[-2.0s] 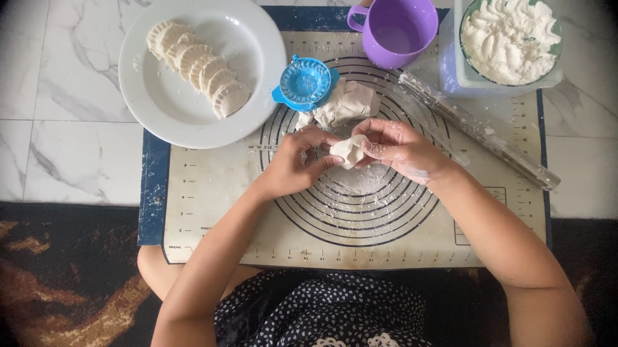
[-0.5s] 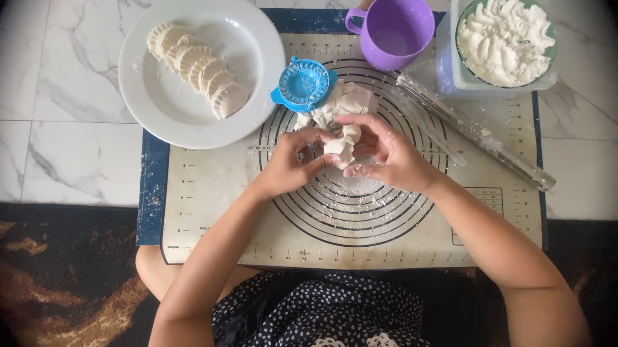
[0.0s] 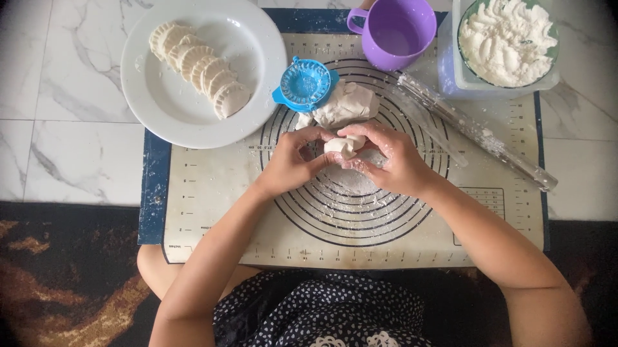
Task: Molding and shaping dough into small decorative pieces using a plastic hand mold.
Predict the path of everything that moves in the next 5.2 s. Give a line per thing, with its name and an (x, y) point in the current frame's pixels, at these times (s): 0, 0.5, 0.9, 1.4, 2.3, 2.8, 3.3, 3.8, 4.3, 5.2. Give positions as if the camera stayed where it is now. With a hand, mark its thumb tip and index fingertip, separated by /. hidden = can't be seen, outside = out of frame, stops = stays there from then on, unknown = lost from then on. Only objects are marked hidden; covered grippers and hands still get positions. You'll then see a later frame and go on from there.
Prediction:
small white dough piece: (344, 147) (345, 151) (341, 150) (353, 147) (364, 127) (382, 118) (357, 142) (358, 158) (362, 146) (359, 144)
white dough scrap: hidden hidden hidden (340, 162) (303, 135) (290, 129) hidden hidden hidden hidden
left hand: (339, 158)/(335, 144) (339, 159)/(340, 150) (337, 159)/(338, 150) (338, 158)/(341, 150) (309, 137)/(302, 129) (286, 125)/(286, 109) (310, 135)/(319, 128) (315, 138)/(320, 130) (320, 141)/(322, 133) (323, 143)/(322, 136)
right hand: (346, 164)/(344, 133) (351, 158)/(346, 141) (352, 153)/(345, 143) (353, 147)/(344, 144) (370, 118)/(357, 109) (382, 111)/(374, 109) (371, 150)/(348, 138) (369, 162)/(350, 153) (373, 152)/(357, 140) (366, 151)/(356, 134)

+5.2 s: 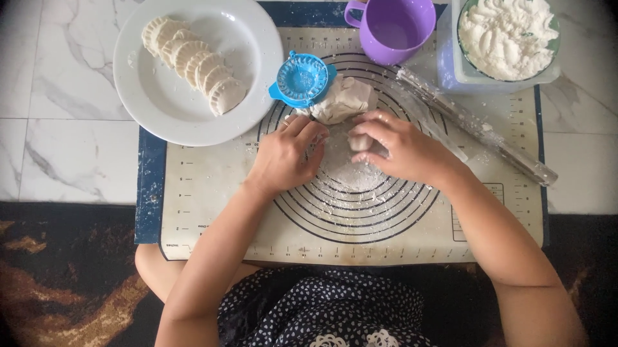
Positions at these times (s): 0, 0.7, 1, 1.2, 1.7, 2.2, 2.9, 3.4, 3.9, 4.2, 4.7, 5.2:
small white dough piece: (360, 142) (350, 139) (354, 138) (355, 144) (357, 148) (355, 146) (351, 144) (348, 143) (349, 141) (350, 144) (348, 146) (350, 141)
left hand: (323, 140)/(323, 133) (330, 147)/(331, 140) (333, 152)/(340, 128) (339, 164)/(342, 130) (360, 159)/(343, 132) (355, 156)/(345, 139) (338, 154)/(338, 143) (343, 147)/(333, 145) (347, 151)/(338, 143) (342, 154)/(338, 140) (340, 150)/(338, 143) (338, 148)/(337, 147)
right hand: (367, 148)/(357, 132) (361, 144)/(349, 137) (358, 150)/(359, 138) (373, 156)/(358, 138) (378, 154)/(359, 141) (377, 156)/(360, 139) (370, 150)/(354, 138) (369, 144)/(347, 135) (370, 144)/(355, 139) (373, 150)/(360, 138) (368, 147)/(357, 142) (374, 143)/(358, 138)

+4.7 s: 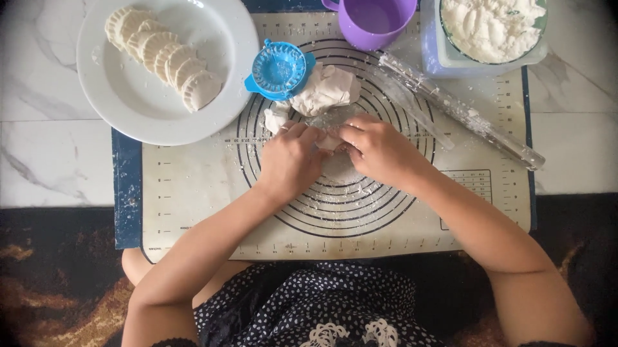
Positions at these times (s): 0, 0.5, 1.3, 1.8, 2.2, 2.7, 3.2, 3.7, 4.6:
small white dough piece: (330, 142) (331, 136) (332, 137) (328, 132) (354, 157) (342, 130) (335, 145) (331, 140) (329, 136)
left hand: (322, 146)/(319, 138) (320, 144)/(319, 143) (319, 150)/(318, 110) (327, 148)/(316, 113) (326, 129)/(307, 104) (327, 140)/(317, 115) (332, 152)/(324, 134) (327, 152)/(319, 140) (320, 147)/(317, 144)
right hand: (350, 141)/(339, 137) (356, 137)/(340, 132) (350, 141)/(331, 128) (348, 136)/(328, 127) (368, 153)/(354, 150) (355, 134)/(342, 122) (351, 149)/(338, 130) (349, 147)/(339, 131) (353, 139)/(334, 127)

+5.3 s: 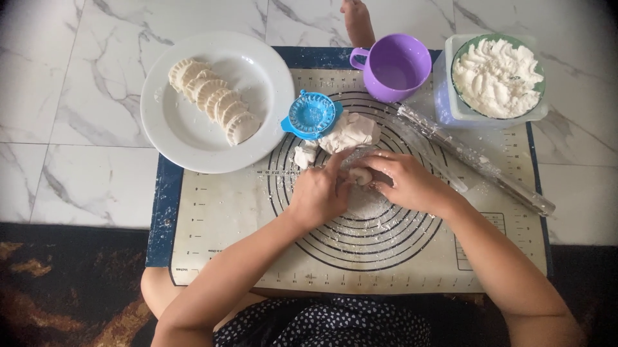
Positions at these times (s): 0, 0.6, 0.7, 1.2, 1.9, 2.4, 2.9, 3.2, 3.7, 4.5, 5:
left hand: (342, 182)/(350, 150) (346, 186)/(349, 149) (347, 185)/(347, 150) (347, 183)/(343, 164) (348, 183)/(346, 176) (353, 182)/(352, 164) (348, 179)/(345, 170) (348, 179)/(342, 169) (345, 189)/(345, 161) (347, 180)/(342, 161) (350, 181)/(348, 176)
right hand: (374, 183)/(357, 164) (360, 179)/(349, 168) (360, 178)/(348, 168) (376, 183)/(362, 174) (372, 180)/(364, 172) (372, 171)/(366, 157) (367, 177)/(363, 172) (363, 185)/(358, 170) (364, 178)/(359, 165) (373, 184)/(364, 167) (367, 179)/(368, 177)

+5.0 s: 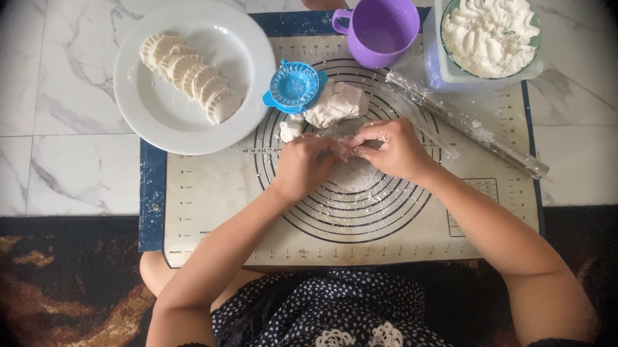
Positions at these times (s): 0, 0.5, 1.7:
left hand: (337, 154)/(335, 150) (338, 147)/(335, 144) (356, 157)/(345, 124)
right hand: (353, 151)/(354, 149) (352, 156)/(348, 137) (483, 150)/(487, 126)

